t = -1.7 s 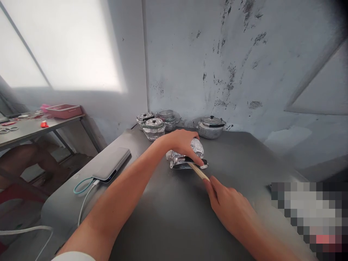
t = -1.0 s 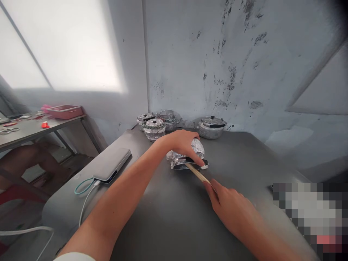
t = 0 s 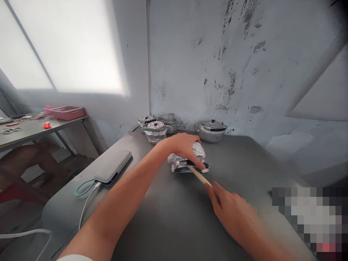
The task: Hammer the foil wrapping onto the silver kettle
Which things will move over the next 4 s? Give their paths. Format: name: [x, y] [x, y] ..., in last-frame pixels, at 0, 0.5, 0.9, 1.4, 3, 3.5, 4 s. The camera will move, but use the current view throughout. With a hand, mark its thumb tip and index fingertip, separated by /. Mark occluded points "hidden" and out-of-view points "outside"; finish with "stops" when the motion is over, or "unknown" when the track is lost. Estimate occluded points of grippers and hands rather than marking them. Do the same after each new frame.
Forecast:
foil-wrapped silver kettle: [188, 158] [188, 156] [187, 156] [187, 157] [180, 141] [177, 146] [169, 153]
wooden-handled hammer: [206, 182] [206, 181] [205, 182] [206, 182] [255, 191] [240, 198] [233, 188]
left hand: [206, 170]/[201, 143] [205, 169]/[201, 143] [204, 169]/[200, 143] [204, 168]/[200, 143] [174, 112]/[177, 123] [175, 116]/[178, 124] [181, 138]/[174, 138]
right hand: [209, 187]/[212, 199] [209, 187]/[214, 201] [209, 186]/[216, 200] [211, 186]/[216, 200] [248, 192]/[249, 191] [238, 199]/[245, 198] [230, 192]/[241, 198]

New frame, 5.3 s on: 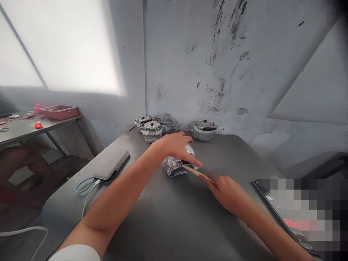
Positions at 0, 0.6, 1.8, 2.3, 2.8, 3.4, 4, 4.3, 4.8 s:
foil-wrapped silver kettle: [178, 159] [182, 154] stops
wooden-handled hammer: hidden [204, 190] [195, 184] [197, 183] [196, 183] [196, 182] [196, 183] [199, 181] [197, 183]
left hand: [202, 167]/[193, 142] [191, 164]/[190, 142] [197, 154]/[190, 142] [197, 153]/[189, 143] [198, 154]/[189, 143] [197, 154]/[184, 151] stops

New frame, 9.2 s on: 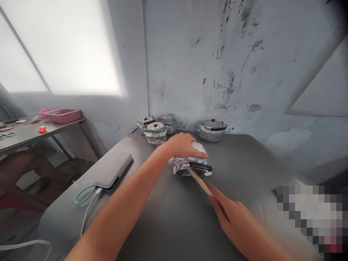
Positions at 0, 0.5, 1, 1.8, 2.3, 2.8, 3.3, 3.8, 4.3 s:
left hand: [208, 159]/[194, 154] [209, 159]/[193, 155] [209, 159]/[193, 155] [209, 158]/[193, 154] [208, 159]/[193, 154] [204, 152]/[188, 151] [208, 157]/[192, 154] [209, 159]/[194, 154] [209, 155]/[193, 150]

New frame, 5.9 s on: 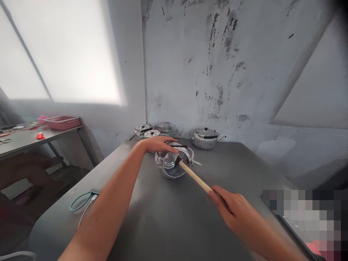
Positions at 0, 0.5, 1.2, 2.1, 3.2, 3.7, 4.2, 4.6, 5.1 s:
foil-wrapped silver kettle: [173, 161] [176, 153] [176, 155] [176, 153] [172, 167] [177, 169] stops
wooden-handled hammer: [204, 186] [245, 185] [223, 209] [220, 199] hidden hidden [201, 228] [203, 218] [205, 212]
left hand: [178, 152]/[179, 142] [168, 131]/[168, 140] [167, 131]/[168, 139] [172, 136]/[170, 142] [187, 167]/[185, 151] [189, 173]/[194, 155] [192, 168]/[195, 157] [190, 170]/[195, 158] [189, 165]/[191, 157]
right hand: [209, 193]/[219, 208] [232, 184]/[243, 198] [216, 190]/[230, 203] [214, 188]/[229, 202] unknown

